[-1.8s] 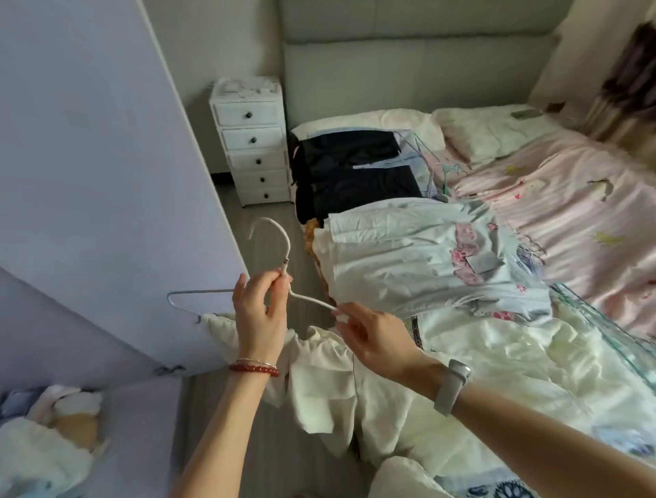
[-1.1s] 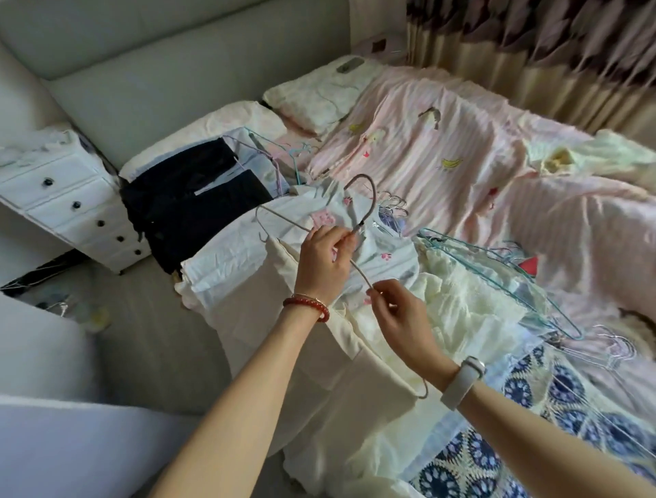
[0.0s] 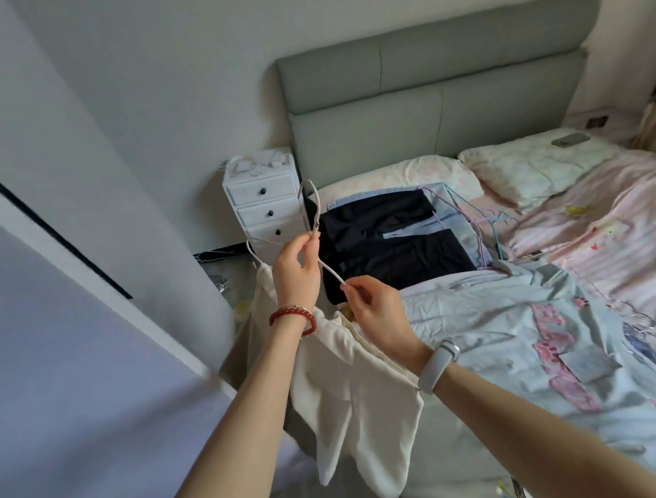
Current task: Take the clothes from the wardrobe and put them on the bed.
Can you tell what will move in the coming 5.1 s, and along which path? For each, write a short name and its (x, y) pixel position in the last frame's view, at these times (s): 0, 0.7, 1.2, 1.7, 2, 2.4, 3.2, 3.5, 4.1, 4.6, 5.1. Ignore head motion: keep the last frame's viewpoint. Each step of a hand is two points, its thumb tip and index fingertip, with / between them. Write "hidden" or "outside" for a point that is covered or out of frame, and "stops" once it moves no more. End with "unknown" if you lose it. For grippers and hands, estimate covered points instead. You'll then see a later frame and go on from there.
cream shorts on hanger: (343, 385) (368, 224) (395, 250) (384, 242) stops
left hand: (312, 238)/(318, 234) (425, 123)/(418, 111) (414, 253)/(407, 235) (392, 271)/(383, 253) (328, 411)/(318, 401) outside unknown
right hand: (346, 285)/(340, 290) (443, 147)/(438, 150) (485, 226)/(489, 217) (439, 246)/(433, 242) (378, 367)/(369, 361) outside unknown

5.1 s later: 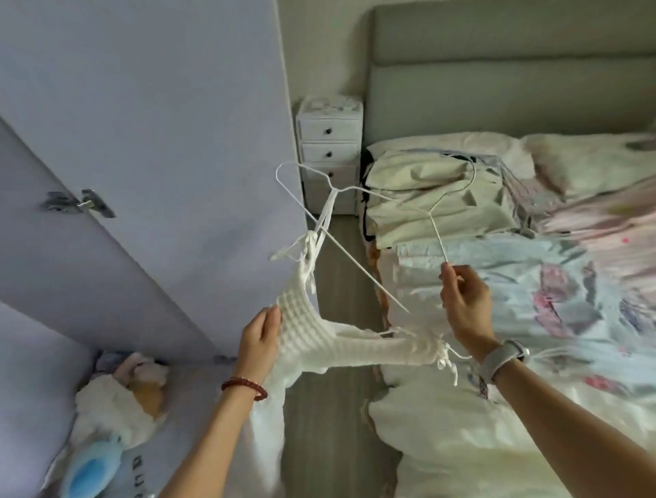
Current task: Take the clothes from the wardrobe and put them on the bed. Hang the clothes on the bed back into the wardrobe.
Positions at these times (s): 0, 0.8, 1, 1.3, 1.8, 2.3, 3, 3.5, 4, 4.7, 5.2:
white knit-top dress on hanger: (282, 375) (412, 393) (428, 402) (598, 440) outside outside (602, 415) stops
blue crochet cardigan on hanger: hidden outside outside outside outside outside outside outside outside outside (596, 406)
left hand: (277, 307)/(278, 330) (409, 313)/(400, 340) (454, 307)/(436, 337) outside outside outside outside outside outside outside (504, 286)/(504, 286)
right hand: (443, 263)/(439, 281) (620, 405)/(604, 398) outside outside outside outside outside outside outside outside outside

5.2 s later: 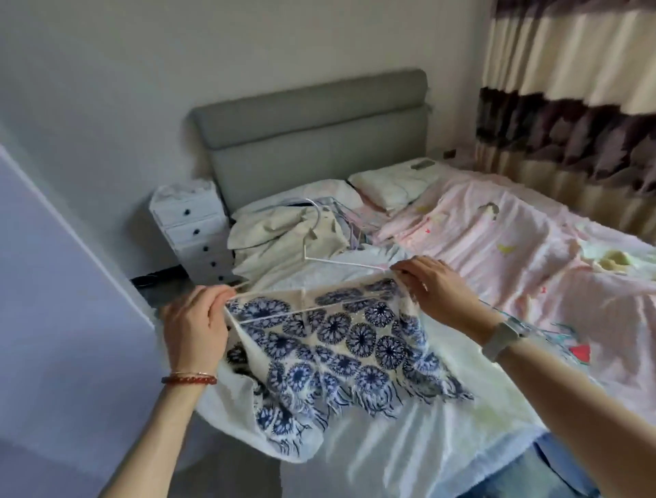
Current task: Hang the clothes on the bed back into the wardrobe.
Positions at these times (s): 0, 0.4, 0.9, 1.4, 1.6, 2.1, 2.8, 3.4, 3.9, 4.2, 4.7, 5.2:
blue crochet cardigan on hanger: (333, 349) (87, 368) outside outside outside outside outside stops
denim jacket on hanger: (533, 472) (533, 472) (533, 472) (533, 472) (533, 472) (533, 472) (533, 472) (533, 472) (533, 472) outside outside outside
left hand: (217, 292)/(230, 292) outside outside unknown
right hand: (400, 270)/(393, 268) (115, 289)/(127, 283) outside outside outside outside (86, 428)/(89, 405) (467, 477)/(465, 461) outside outside outside outside

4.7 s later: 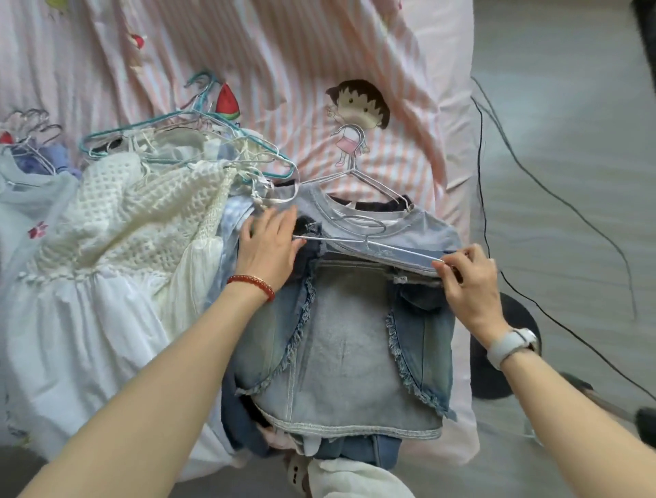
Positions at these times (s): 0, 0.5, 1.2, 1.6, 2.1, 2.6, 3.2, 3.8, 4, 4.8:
denim jacket on hanger: (348, 334) (335, 383) outside outside outside hidden outside outside stops
left hand: (298, 235)/(292, 205) (231, 346)/(229, 367) outside unknown
right hand: (436, 258)/(440, 264) (373, 244)/(384, 223) outside unknown

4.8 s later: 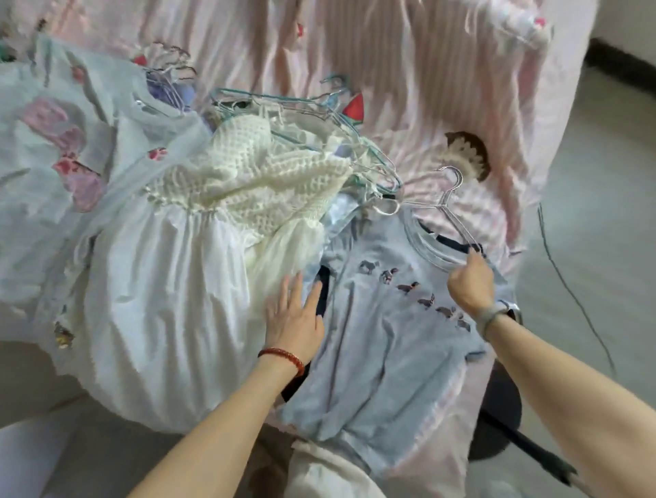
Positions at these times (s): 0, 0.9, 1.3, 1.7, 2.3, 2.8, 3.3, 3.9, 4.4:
grey printed T-shirt on hanger: (395, 334) (402, 329) (411, 347) (419, 375) outside hidden hidden hidden hidden
left hand: (318, 309)/(317, 273) (335, 284)/(335, 264) (405, 256)/(413, 217) (375, 279)/(370, 289) outside unknown
right hand: (460, 271)/(470, 251) (482, 257)/(487, 258) (508, 326)/(499, 336) (523, 288)/(516, 290) outside/(44, 346) unknown

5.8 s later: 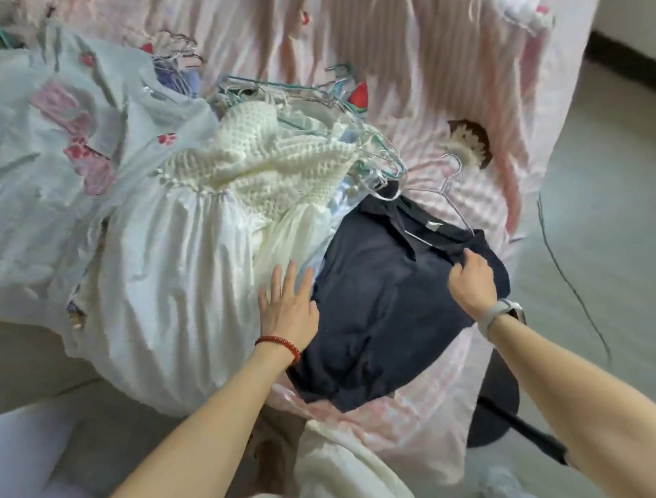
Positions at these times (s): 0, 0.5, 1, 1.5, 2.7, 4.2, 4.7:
black polo shirt on hanger: (390, 293) (378, 301) (381, 305) (389, 336) outside hidden hidden
left hand: (311, 297)/(307, 260) (317, 295)/(313, 263) (359, 265)/(357, 233) (373, 256)/(366, 246) unknown
right hand: (458, 264)/(464, 251) (467, 241)/(471, 240) (512, 288)/(508, 301) (504, 267)/(498, 276) unknown

